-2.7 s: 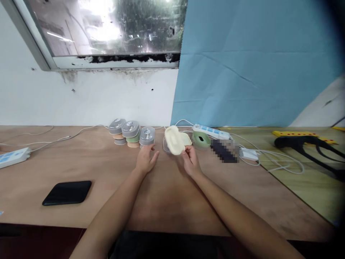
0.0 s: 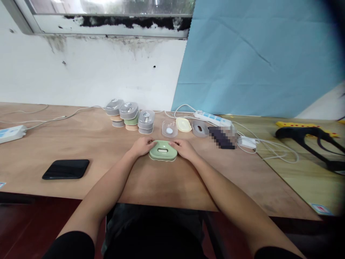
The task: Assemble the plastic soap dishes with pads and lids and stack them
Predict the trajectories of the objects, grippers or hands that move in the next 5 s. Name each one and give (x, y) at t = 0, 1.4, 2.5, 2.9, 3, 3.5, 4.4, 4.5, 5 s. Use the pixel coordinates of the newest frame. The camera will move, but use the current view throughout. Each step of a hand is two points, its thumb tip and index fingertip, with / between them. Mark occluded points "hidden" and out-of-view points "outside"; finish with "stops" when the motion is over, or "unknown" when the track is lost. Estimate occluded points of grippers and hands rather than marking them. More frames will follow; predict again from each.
clear lid with round sticker: (169, 129) (176, 132) (161, 138) (162, 141) (161, 143) stops
left hand: (156, 142)/(155, 145) (152, 140)/(152, 142) (153, 136)/(151, 127) (155, 137)/(152, 132) (155, 138)/(153, 136) (158, 144)/(155, 142) (158, 143)/(155, 135) (158, 142)/(156, 135) (158, 142)/(158, 137)
right hand: (169, 143)/(170, 147) (180, 139)/(185, 137) (168, 142)/(174, 151) (167, 144)/(175, 155) (167, 145)/(175, 154) (169, 144)/(176, 153) (171, 144)/(180, 152) (171, 143)/(179, 151) (172, 141)/(178, 149)

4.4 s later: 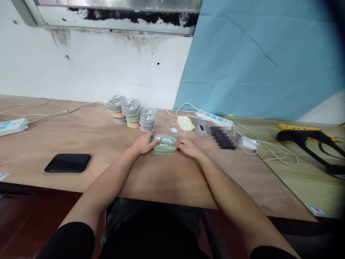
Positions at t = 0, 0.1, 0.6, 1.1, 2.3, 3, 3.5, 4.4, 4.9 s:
cream soap dish base: (185, 124) (185, 124) (185, 124) (185, 124) (185, 124) (185, 124) (186, 122) (179, 130) (178, 132)
green slotted soap dish tray: (164, 145) (164, 145) (165, 145) (164, 144) (148, 110) (147, 111) stops
clear lid with round sticker: (164, 142) (164, 142) (165, 141) (164, 141) (149, 105) (147, 108) stops
clear lid with round sticker: (172, 129) (172, 129) (172, 129) (172, 129) (172, 129) (172, 129) (172, 129) (161, 132) (164, 124)
left hand: (159, 140)/(157, 133) (159, 139)/(157, 133) (160, 139)/(159, 135) (160, 140)/(159, 135) (153, 118)/(136, 105) (152, 117)/(135, 109) (152, 131)/(148, 121) (159, 136)/(160, 135) (164, 142)/(162, 132)
right hand: (173, 142)/(180, 150) (173, 141)/(180, 149) (173, 139)/(179, 147) (173, 139)/(178, 148) (175, 137)/(176, 143) (176, 138)/(176, 143) (187, 132)/(185, 130) (181, 136)/(182, 133) (183, 134)/(186, 132)

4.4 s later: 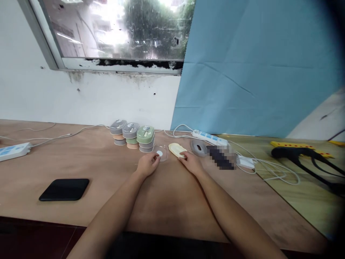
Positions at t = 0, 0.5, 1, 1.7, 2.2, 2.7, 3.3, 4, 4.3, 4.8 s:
cream soap dish base: (177, 150) (176, 152) (170, 156) (162, 162) (165, 166) (166, 170) (166, 170) hidden hidden hidden
gray slotted soap dish tray: (198, 147) (198, 147) (198, 147) (197, 147) (190, 146) (168, 153) (166, 161) (166, 166) stops
clear lid with round sticker: (160, 153) (162, 145) (162, 145) (162, 145) (162, 145) (162, 145) (162, 145) (162, 145) (162, 145) (165, 149)
left hand: (159, 158)/(159, 156) (164, 164)/(161, 153) (164, 162)/(158, 147) (153, 157)/(153, 153) (156, 156)/(153, 153) (160, 159)/(159, 145) (157, 154)/(157, 150) (159, 156)/(157, 154) (167, 157)/(165, 150) (162, 151)/(163, 148)
right hand: (180, 157)/(180, 153) (181, 155)/(184, 153) (178, 154)/(175, 153) (193, 151)/(195, 148) (194, 150)/(196, 148) (176, 159)/(178, 156) (175, 155)/(174, 155) (173, 158)/(171, 160) stops

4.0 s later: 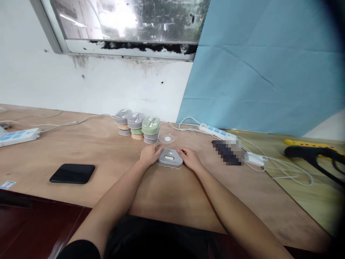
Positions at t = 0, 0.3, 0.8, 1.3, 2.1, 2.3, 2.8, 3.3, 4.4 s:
gray slotted soap dish tray: (170, 158) (170, 160) (169, 160) (169, 160) (169, 158) (170, 158) (173, 152) (168, 149) (166, 140)
clear lid with round sticker: (168, 138) (168, 138) (170, 141) (172, 147) (169, 155) (170, 154) (173, 149) (168, 146) (166, 136)
left hand: (163, 148)/(162, 146) (171, 149)/(170, 142) (167, 143)/(168, 140) (162, 141)/(161, 136) (162, 146)/(161, 147) (162, 146)/(162, 148) (168, 155)/(163, 144) (169, 156)/(163, 143) (163, 152)/(161, 150)
right hand: (178, 150)/(176, 153) (178, 151)/(176, 153) (178, 152)/(176, 153) (176, 154)/(182, 137) (172, 168)/(171, 147) (172, 167)/(171, 147) (173, 158)/(177, 143) (171, 158)/(174, 143) (169, 158)/(169, 155)

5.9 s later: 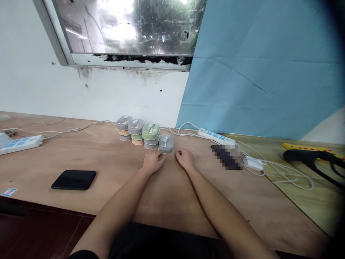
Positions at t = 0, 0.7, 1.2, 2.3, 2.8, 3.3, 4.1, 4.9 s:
gray slotted soap dish tray: (166, 145) (166, 145) (166, 145) (166, 144) (166, 144) (165, 144) (176, 149) (166, 142)
clear lid with round sticker: (166, 141) (166, 141) (166, 141) (166, 143) (166, 142) (165, 142) (176, 146) (171, 136)
left hand: (165, 159)/(162, 156) (214, 213)/(218, 188) (211, 215)/(215, 193) (159, 162)/(160, 161) (159, 158)/(158, 157) (157, 155)/(155, 156) (160, 159)/(159, 155) (161, 159)/(160, 155)
right hand: (177, 152)/(176, 154) (181, 147)/(180, 149) (179, 148)/(179, 150) (166, 150)/(169, 142) (165, 153)/(168, 142) (164, 153)/(166, 142) (176, 156)/(178, 147) (173, 145)/(176, 137)

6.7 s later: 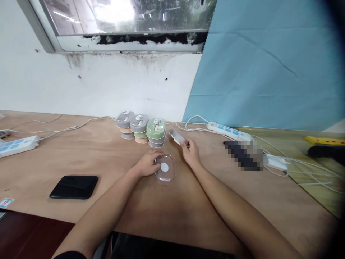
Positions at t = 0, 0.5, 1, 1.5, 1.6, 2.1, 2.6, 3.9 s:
cream soap dish base: hidden (177, 136) (181, 138) (174, 145) (174, 145) (174, 145) (174, 143) (215, 141)
gray slotted soap dish tray: (179, 139) (182, 134) (186, 134) (178, 137) (180, 135) (193, 140) stops
clear lid with round sticker: (164, 168) (164, 168) (165, 169) (164, 169) (164, 168) (164, 169) (164, 168) (171, 153)
left hand: (158, 164)/(166, 155) (164, 160)/(165, 155) (165, 161)/(165, 156) (166, 161)/(166, 156) (166, 162)/(166, 156) (165, 161)/(166, 157) (165, 161)/(166, 157) (180, 165)/(183, 158)
right hand: (182, 142)/(183, 141) (191, 144)/(191, 140) (190, 138)/(190, 141) (178, 144)/(182, 142) (183, 141)/(186, 141) (210, 138)/(208, 144) (173, 152)/(174, 146) (202, 143)/(205, 139)

